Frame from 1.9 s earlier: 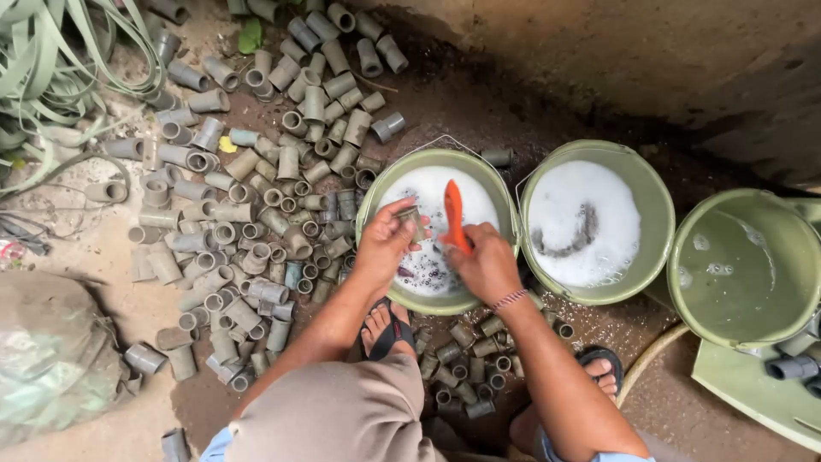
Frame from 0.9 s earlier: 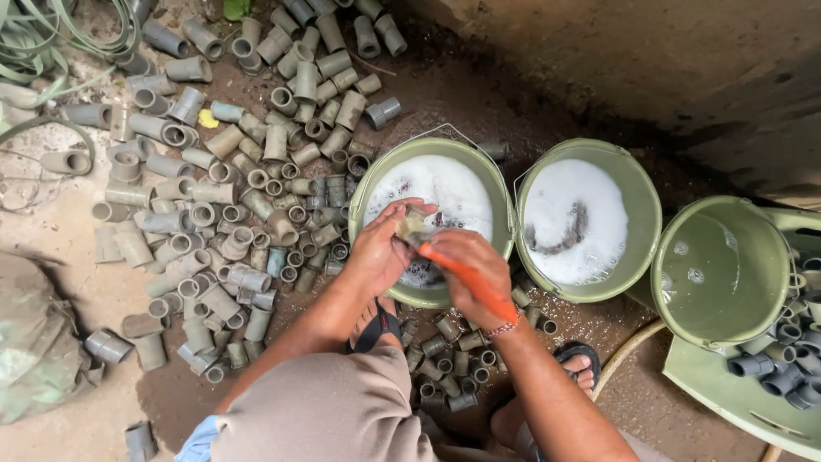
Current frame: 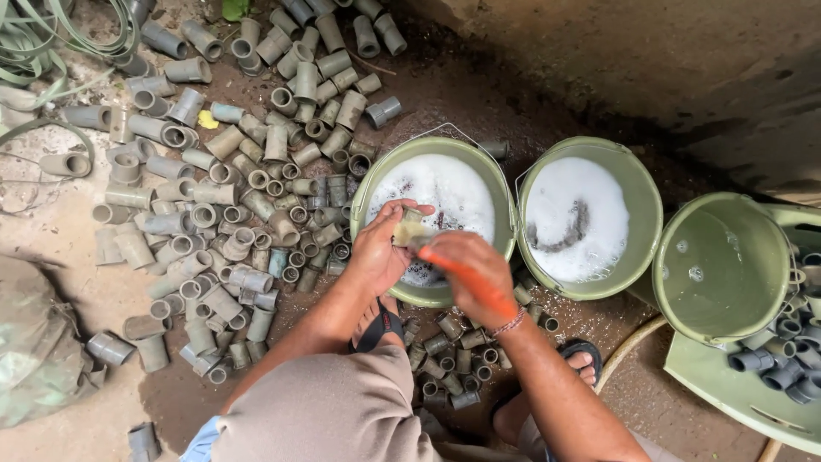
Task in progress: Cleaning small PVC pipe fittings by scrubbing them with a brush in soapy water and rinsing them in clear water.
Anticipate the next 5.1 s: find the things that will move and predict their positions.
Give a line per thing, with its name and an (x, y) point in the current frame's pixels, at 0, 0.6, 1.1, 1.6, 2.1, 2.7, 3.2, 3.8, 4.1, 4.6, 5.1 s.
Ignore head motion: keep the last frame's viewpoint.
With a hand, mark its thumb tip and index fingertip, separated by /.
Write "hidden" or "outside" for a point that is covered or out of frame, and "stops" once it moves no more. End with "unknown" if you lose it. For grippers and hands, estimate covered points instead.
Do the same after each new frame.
orange-handled paintbrush: (458, 268) (475, 251) (459, 268) (453, 280) (456, 281) (447, 283) (451, 274) (485, 238) (479, 243) (471, 249) (467, 266)
left hand: (399, 206)/(410, 203) (402, 211)/(406, 207) (403, 214)/(409, 209) (400, 210)/(407, 206) (399, 215)/(411, 204) (386, 201)/(421, 198) (388, 200)/(424, 197) (420, 247)/(408, 198) (421, 252)/(408, 195) (419, 249)/(407, 182) (423, 250)/(410, 181)
right hand: (435, 257)/(422, 256) (450, 240)/(443, 235) (440, 253)/(426, 252) (467, 305)/(424, 256) (458, 297)/(424, 259) (426, 266)/(415, 258) (476, 307)/(421, 254) (471, 234)/(467, 223) (472, 229)/(458, 224) (461, 238)/(443, 234) (447, 253)/(430, 252)

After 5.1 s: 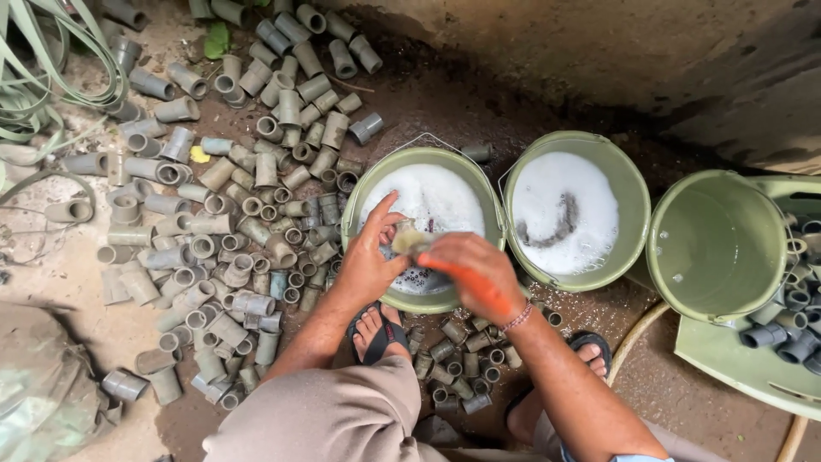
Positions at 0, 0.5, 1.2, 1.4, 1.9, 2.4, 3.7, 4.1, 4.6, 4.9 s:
orange-handled paintbrush: (455, 271) (459, 271) (458, 275) (447, 286) (455, 286) (470, 269) (464, 255) (468, 273) (495, 249) (499, 250)
left hand: (413, 259)/(393, 194) (412, 259)/(390, 191) (412, 265)/(401, 200) (412, 267)/(402, 201) (414, 267)/(408, 201) (411, 268)/(408, 203) (415, 267)/(409, 205) (412, 263)/(401, 203) (418, 258)/(399, 206) (417, 256)/(409, 222)
right hand: (434, 260)/(417, 262) (443, 260)/(426, 262) (437, 264)/(428, 253) (422, 286)/(418, 271) (437, 279)/(427, 265) (456, 260)/(440, 251) (461, 245)/(443, 240) (447, 269)/(436, 261) (464, 249)/(467, 238) (464, 252)/(470, 237)

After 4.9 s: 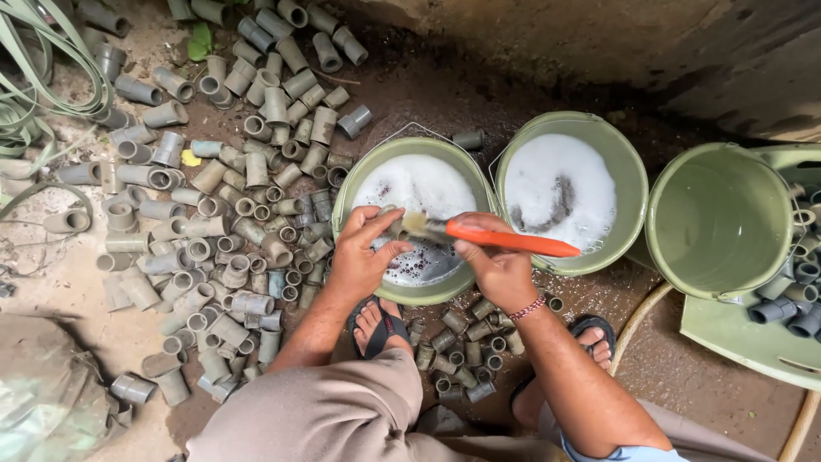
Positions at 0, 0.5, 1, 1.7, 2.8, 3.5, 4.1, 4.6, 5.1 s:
orange-handled paintbrush: (489, 237) (486, 230) (486, 228) (469, 230) (463, 240) (450, 245) (457, 236) (459, 238) (464, 231)
left hand: (408, 247)/(399, 213) (401, 230)/(393, 209) (409, 240)/(400, 225) (392, 225)/(385, 205) (404, 247)/(391, 222) (399, 246)/(401, 216) (400, 247)/(392, 223) (403, 247)/(391, 222) (390, 236)/(397, 218)
right hand: (454, 241)/(459, 226) (455, 232)/(461, 219) (454, 228)/(459, 213) (450, 234)/(453, 219) (443, 237)/(443, 226) (441, 241)/(432, 236) (442, 233)/(439, 221) stops

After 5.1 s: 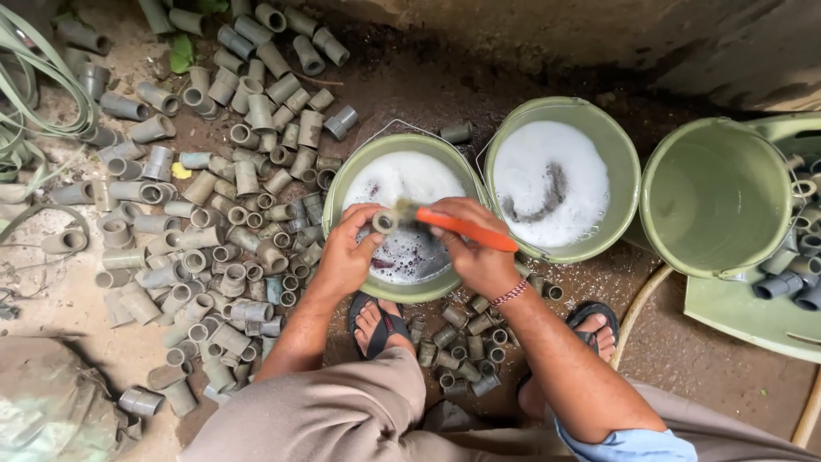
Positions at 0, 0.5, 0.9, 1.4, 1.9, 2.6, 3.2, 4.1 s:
orange-handled paintbrush: (455, 226) (451, 225) (445, 246) (437, 243) (443, 194) stops
small grey PVC pipe fitting: (382, 223) (393, 227) (384, 228) (379, 229) (371, 220) (369, 221) (427, 193) (461, 200)
grey scrubbing cloth: (552, 190) (552, 190) (552, 190) (552, 190) (552, 190) (552, 190) (552, 190) (555, 208)
left hand: (382, 236)/(387, 217) (391, 242)/(395, 222) (394, 247)/(383, 218) (392, 242)/(378, 218) (364, 219)/(367, 198) (365, 217)/(364, 197) (422, 220)/(436, 190) (458, 195)/(454, 182)
right hand: (431, 229)/(429, 215) (431, 228)/(428, 213) (420, 246)/(414, 235) (421, 245)/(410, 235) (437, 222)/(448, 186) (486, 214)/(483, 194) (571, 199)/(574, 182) (547, 237)/(538, 222)

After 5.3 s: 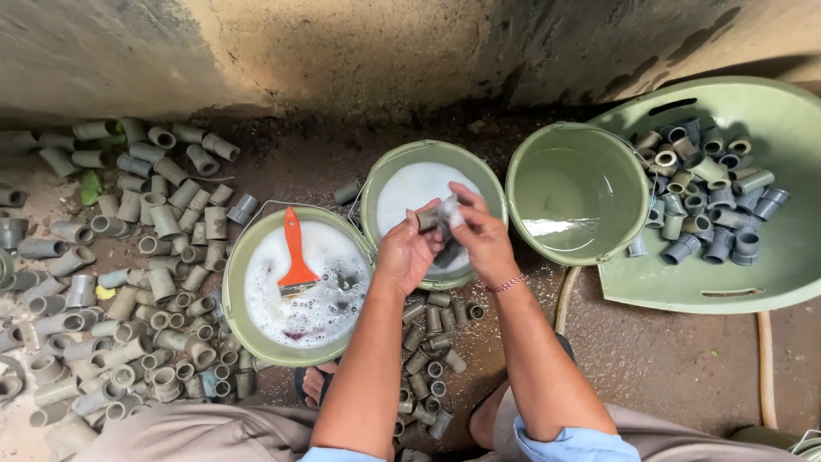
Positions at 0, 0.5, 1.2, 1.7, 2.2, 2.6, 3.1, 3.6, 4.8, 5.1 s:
small grey PVC pipe fitting: (427, 219) (425, 224) (411, 230) (422, 233) (422, 232) (422, 233) hidden hidden hidden hidden
grey scrubbing cloth: (448, 225) (444, 228) (426, 235) (436, 232) (435, 230) (435, 233) (432, 226) (437, 218) (437, 218) (438, 225)
left hand: (413, 210)/(434, 199) (418, 219)/(423, 213) (412, 224)/(421, 217) (418, 228)/(427, 228) (413, 222)/(426, 233) (420, 232)/(427, 233) (415, 220)/(426, 230) (422, 213)/(433, 216) (418, 220)/(428, 217) (416, 215)/(424, 225)
right hand: (449, 218)/(443, 207) (444, 221)/(444, 215) (426, 240)/(421, 217) (441, 224)/(436, 225) (438, 225)/(433, 223) (443, 222)/(436, 225) (439, 222)/(432, 220) (444, 217)/(446, 212) (442, 218)/(441, 213) (447, 210)/(440, 221)

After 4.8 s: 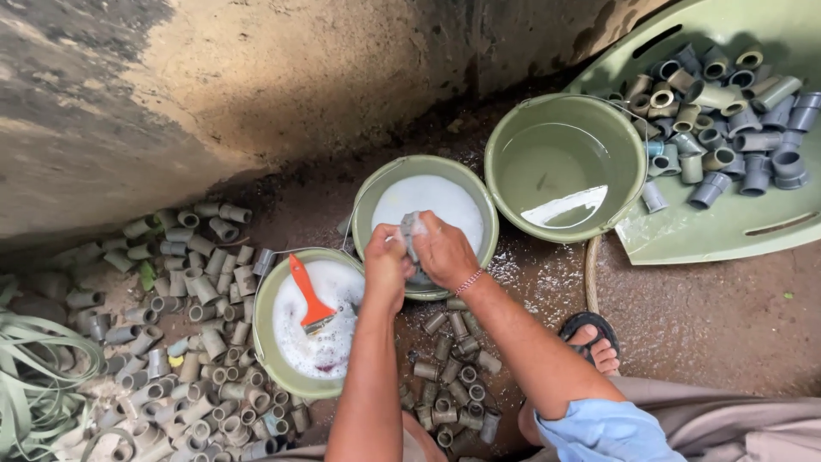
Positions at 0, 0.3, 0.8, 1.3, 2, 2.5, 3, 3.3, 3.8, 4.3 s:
small grey PVC pipe fitting: hidden hidden (404, 240) (382, 230) (395, 241) (391, 233) (394, 238) hidden hidden hidden
left hand: (399, 238)/(407, 234) (397, 234)/(407, 241) (404, 249)/(402, 237) (393, 238)/(369, 213) (390, 235)/(401, 242) (391, 233)/(396, 234) (395, 232)/(403, 234) (398, 232)/(406, 238) (405, 233)/(416, 243) (410, 237)/(412, 241)
right hand: (414, 232)/(416, 227) (418, 224)/(418, 234) (441, 205)/(434, 202) (438, 219)/(431, 219) (402, 245)/(407, 233) (407, 232)/(403, 227) (416, 233)/(409, 227) (410, 226)/(402, 218) (408, 243)/(415, 245) (426, 216)/(422, 223)

